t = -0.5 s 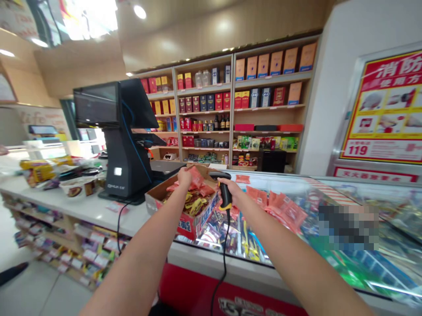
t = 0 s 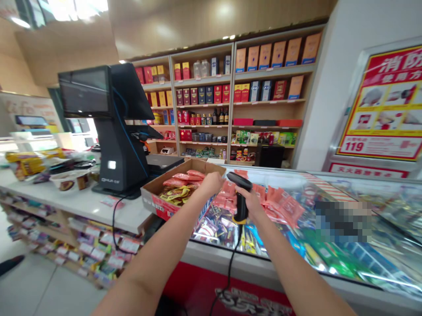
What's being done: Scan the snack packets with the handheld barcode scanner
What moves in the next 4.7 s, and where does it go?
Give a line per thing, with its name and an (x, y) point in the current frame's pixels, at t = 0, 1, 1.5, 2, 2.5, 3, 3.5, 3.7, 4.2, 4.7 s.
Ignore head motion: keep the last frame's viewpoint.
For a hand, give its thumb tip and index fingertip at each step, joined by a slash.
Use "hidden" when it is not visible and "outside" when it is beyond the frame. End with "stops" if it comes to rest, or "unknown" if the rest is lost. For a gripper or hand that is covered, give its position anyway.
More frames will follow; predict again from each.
black handheld barcode scanner: (241, 194) (264, 206) (262, 204) (255, 197) (222, 181) (245, 190) (258, 205) (260, 205) (258, 209) (257, 208)
red snack packet: (226, 188) (228, 190) (230, 189) (224, 180) (196, 171) (195, 175) stops
red snack packet: hidden hidden hidden hidden hidden (230, 198) (228, 196) (230, 185) (227, 177) (226, 177)
left hand: (223, 179)/(221, 180) (218, 178)/(221, 181) (221, 179)/(223, 181) (212, 170)/(215, 171) (186, 163)/(188, 162) (222, 185)/(224, 184) (221, 197)/(222, 197) (221, 182)/(224, 181) (219, 172)/(220, 173) (216, 171)/(217, 171)
right hand: (234, 186)/(234, 192) (254, 200)/(254, 206) (254, 197)/(255, 205) (246, 191)/(246, 195) (216, 173)/(216, 178) (239, 185)/(239, 189) (254, 203)/(251, 201) (256, 203)/(252, 200) (252, 205)/(252, 208) (251, 204)/(249, 207)

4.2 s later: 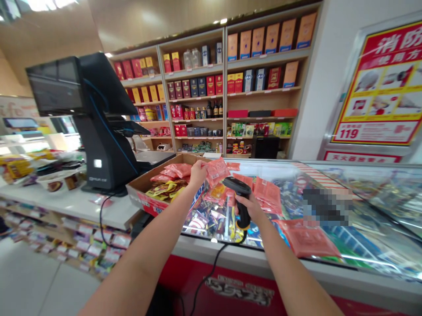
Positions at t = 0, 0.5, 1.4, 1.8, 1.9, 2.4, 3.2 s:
black handheld barcode scanner: (241, 200) (241, 200) (223, 184) (244, 200) stops
red snack packet: (216, 170) (216, 170) (197, 175) stops
red snack packet: hidden hidden hidden (230, 191) (230, 191) (231, 192) (214, 184)
left hand: (206, 166)/(208, 166) (203, 165)/(205, 165) (193, 163)/(198, 161) (215, 196)/(214, 198) (216, 196)/(213, 197) (222, 197)/(222, 188) (205, 180)/(211, 181)
right hand: (235, 197)/(236, 200) (234, 196)/(234, 199) (216, 178)/(218, 182) (239, 195)/(238, 195) (241, 195)/(240, 194) (242, 195)/(240, 195) (239, 196)/(238, 201)

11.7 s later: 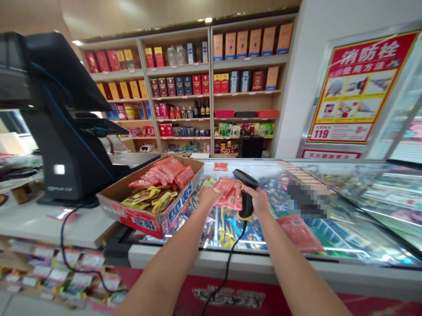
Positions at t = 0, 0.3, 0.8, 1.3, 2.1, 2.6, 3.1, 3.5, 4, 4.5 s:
black handheld barcode scanner: hidden (245, 193) (243, 196) (244, 196) (235, 185) (210, 185) (238, 188) (247, 193) (243, 196) (245, 199)
red snack packet: (223, 187) (222, 183) (216, 177) (212, 173) (207, 167) (186, 170) (184, 172) stops
red snack packet: hidden hidden (224, 197) (224, 197) (224, 197) (224, 197) (224, 197) (230, 196) (228, 194) (211, 185)
left hand: (222, 187)/(212, 190) (218, 190)/(212, 182) (209, 184)/(206, 175) unknown

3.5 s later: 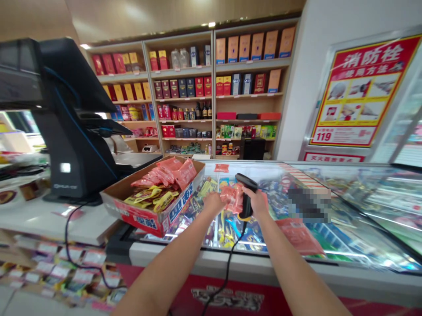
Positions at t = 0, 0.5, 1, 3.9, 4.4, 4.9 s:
red snack packet: (229, 197) (228, 194) (212, 185) hidden hidden hidden
red snack packet: hidden hidden (235, 204) (235, 204) (229, 198) (227, 193)
left hand: (229, 197)/(219, 199) (229, 195)/(226, 195) (205, 180)/(205, 182) unknown
right hand: (241, 187)/(241, 193) (237, 190)/(239, 197) (238, 193)/(237, 198) (247, 182)/(248, 186) (241, 183)/(239, 188) (240, 183)/(235, 189)

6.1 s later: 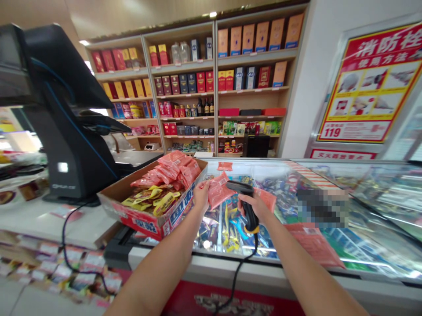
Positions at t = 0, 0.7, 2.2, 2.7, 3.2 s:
black handheld barcode scanner: (247, 204) (222, 192) (292, 216) (268, 203) (249, 192)
red snack packet: (219, 190) (192, 175) (169, 194) stops
red snack packet: (315, 245) (315, 245) (273, 230) (252, 214) (233, 200)
red snack packet: (266, 201) (266, 201) (239, 194) (219, 190) (219, 188)
left hand: (211, 181)/(209, 183) (180, 165)/(182, 168) (253, 208)/(249, 206) (233, 201)/(222, 205) (231, 195)/(224, 190)
right hand: (238, 196)/(239, 200) (214, 185)/(213, 189) (283, 202)/(283, 209) unknown

